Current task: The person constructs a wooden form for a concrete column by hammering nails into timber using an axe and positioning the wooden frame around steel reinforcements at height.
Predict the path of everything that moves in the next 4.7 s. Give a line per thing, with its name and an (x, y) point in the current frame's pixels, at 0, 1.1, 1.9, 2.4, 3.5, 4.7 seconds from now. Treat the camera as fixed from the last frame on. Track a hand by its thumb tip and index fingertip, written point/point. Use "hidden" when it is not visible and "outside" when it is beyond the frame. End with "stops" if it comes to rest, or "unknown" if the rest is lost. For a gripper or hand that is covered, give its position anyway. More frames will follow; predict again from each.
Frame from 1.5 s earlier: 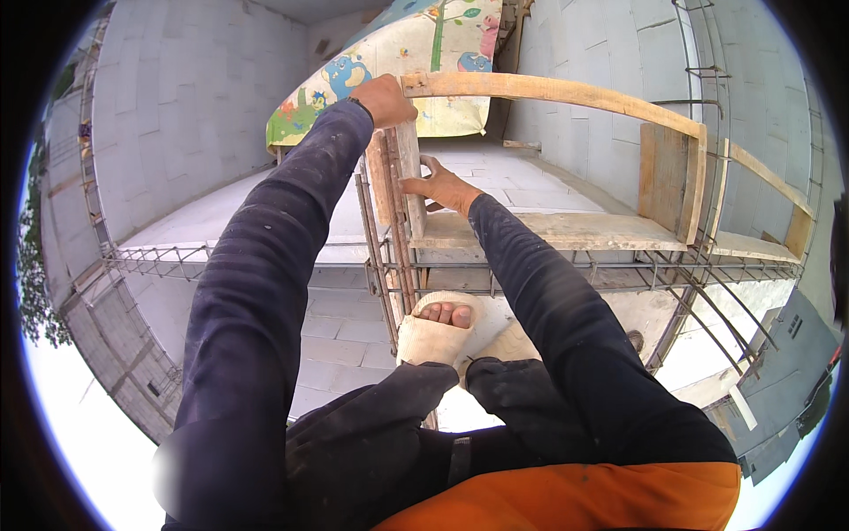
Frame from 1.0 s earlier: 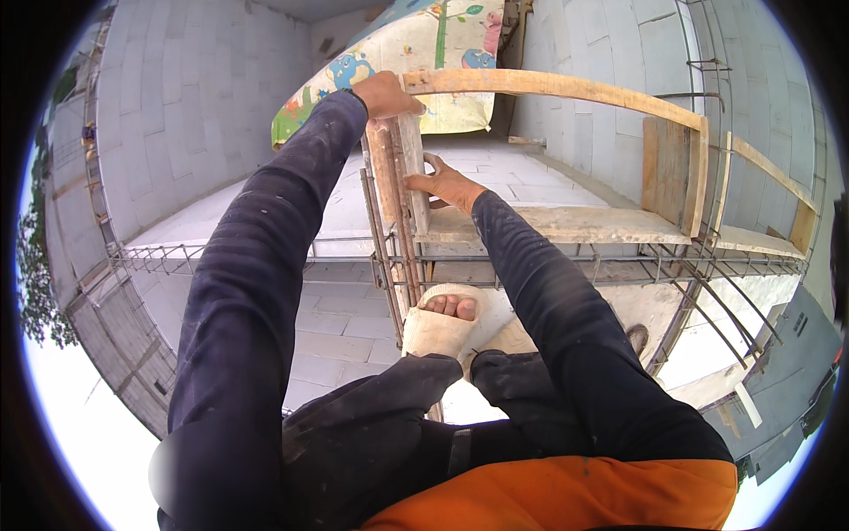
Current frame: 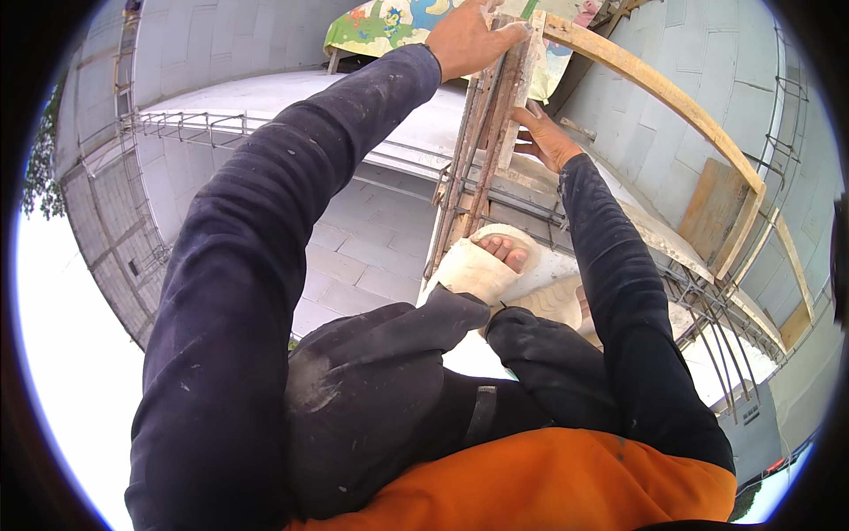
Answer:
wooden formwork frame: (634, 212) (627, 216) (620, 214) (613, 215) (640, 220) (631, 221)
left hand: (525, 32)/(498, 1) (570, 51)/(559, 29) (548, 41)/(548, 20) (547, 31)/(526, 4) (506, 38)/(503, 4) (528, 42)/(519, 6)
right hand: (505, 109)/(513, 100) (511, 117)/(525, 108) (615, 44)/(632, 66) (617, 41)/(633, 65) (738, 216)/(773, 229) (720, 252)/(733, 257)

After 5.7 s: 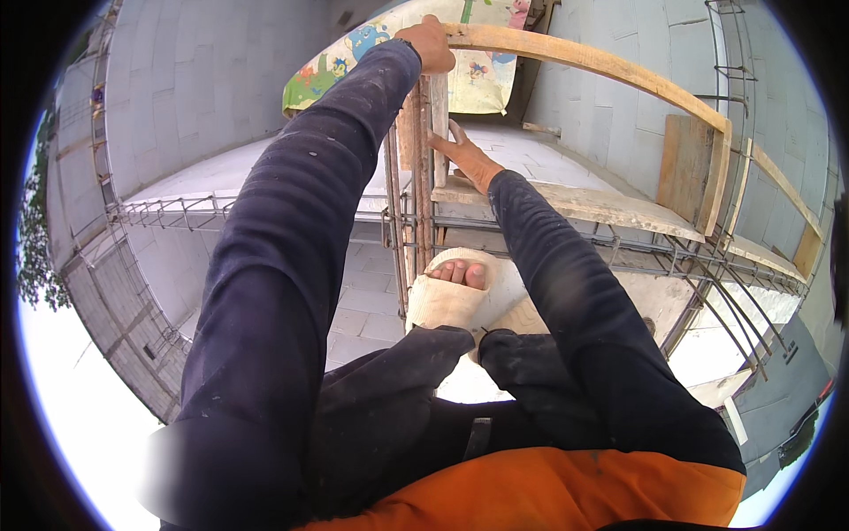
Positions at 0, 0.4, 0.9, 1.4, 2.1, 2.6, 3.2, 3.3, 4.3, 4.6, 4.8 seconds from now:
wooden formwork frame: (577, 203) (579, 203) (578, 204) (580, 201) (579, 197) (583, 200) (586, 202) (587, 204) (591, 198) (595, 203) (603, 204)
left hand: (445, 58)/(423, 33) (447, 60)/(423, 33) (444, 68)/(419, 35) (442, 62)/(417, 35) (425, 46)/(393, 33) (436, 179)/(373, 120) (441, 179)/(374, 122) (441, 179)/(374, 122) (434, 172)/(378, 110) stops
right hand: (423, 136)/(450, 127) (426, 148)/(445, 135) (436, 142)/(445, 143) (433, 151)/(443, 149) (435, 154)/(452, 155) (433, 151)/(453, 153) (433, 147)/(452, 148) (433, 147)/(452, 148) (415, 153)/(434, 154) (532, 125)/(545, 118) (695, 128)/(720, 127)

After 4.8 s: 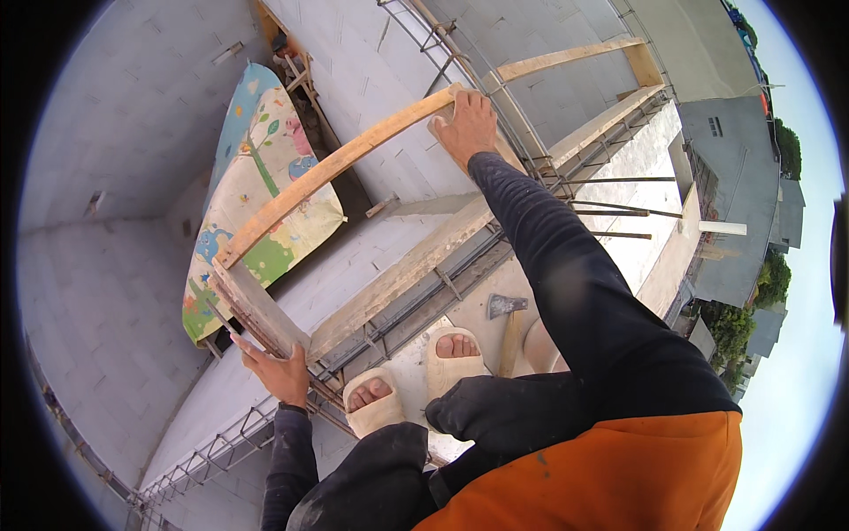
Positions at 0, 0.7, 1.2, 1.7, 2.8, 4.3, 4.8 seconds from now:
right hand: (438, 125)/(456, 99) (476, 118)/(469, 79) (471, 116)/(469, 72) (468, 123)/(481, 79) (517, 152)/(525, 150) (474, 95)/(454, 83) (471, 95)/(458, 86)

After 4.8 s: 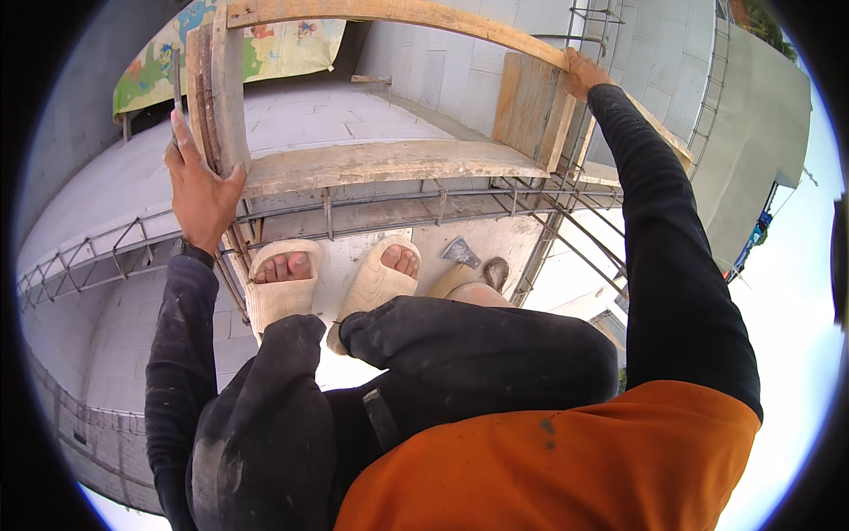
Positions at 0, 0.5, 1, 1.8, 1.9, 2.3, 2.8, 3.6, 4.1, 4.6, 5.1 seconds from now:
wooden formwork frame: (405, 161) (406, 159) (405, 161) (406, 159) (402, 159) (405, 160) (408, 160) (395, 162) (425, 173) (453, 178) (435, 176)
right hand: (571, 72)/(567, 55) (568, 71)/(562, 46) (570, 81)/(573, 68) (557, 160)/(576, 157) (552, 163)/(569, 158) (550, 163)/(565, 162) (571, 107)/(591, 97) (306, 31)/outside (609, 224)/(594, 183) (532, 269)/(529, 267) (558, 288)/(546, 280)

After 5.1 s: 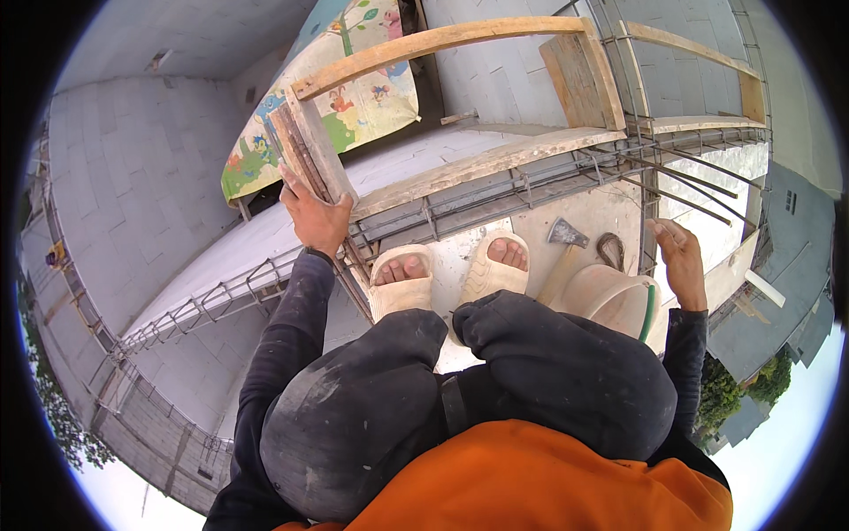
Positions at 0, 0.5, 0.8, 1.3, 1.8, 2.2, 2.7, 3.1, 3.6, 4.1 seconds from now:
wooden formwork frame: (491, 159) (481, 162) (475, 164) (489, 161) (470, 167) (461, 169) (458, 162) (483, 150) (461, 156) (461, 156)
thin tie wire: hidden hidden (644, 195) (714, 194) (538, 43) (407, 94) (354, 155) (378, 144) (399, 154) (388, 160)
left hand: (339, 198)/(274, 172) (336, 201)/(272, 177) (333, 202)/(271, 177) (333, 200)/(273, 176) (341, 200)/(274, 174) (343, 200)/(277, 176) (339, 206)/(273, 184) (348, 197)/(279, 172) (307, 193)/(263, 165) (317, 173)/(268, 148)
right hand: (655, 229)/(645, 227) (647, 206)/(647, 203) (646, 195)/(644, 194) (731, 200)/(709, 185) (560, 21)/(528, 27) (405, 98)/(408, 103) (355, 162)/(351, 164) (357, 177)/(348, 171) (352, 198)/(344, 183) (332, 181)/(329, 182)

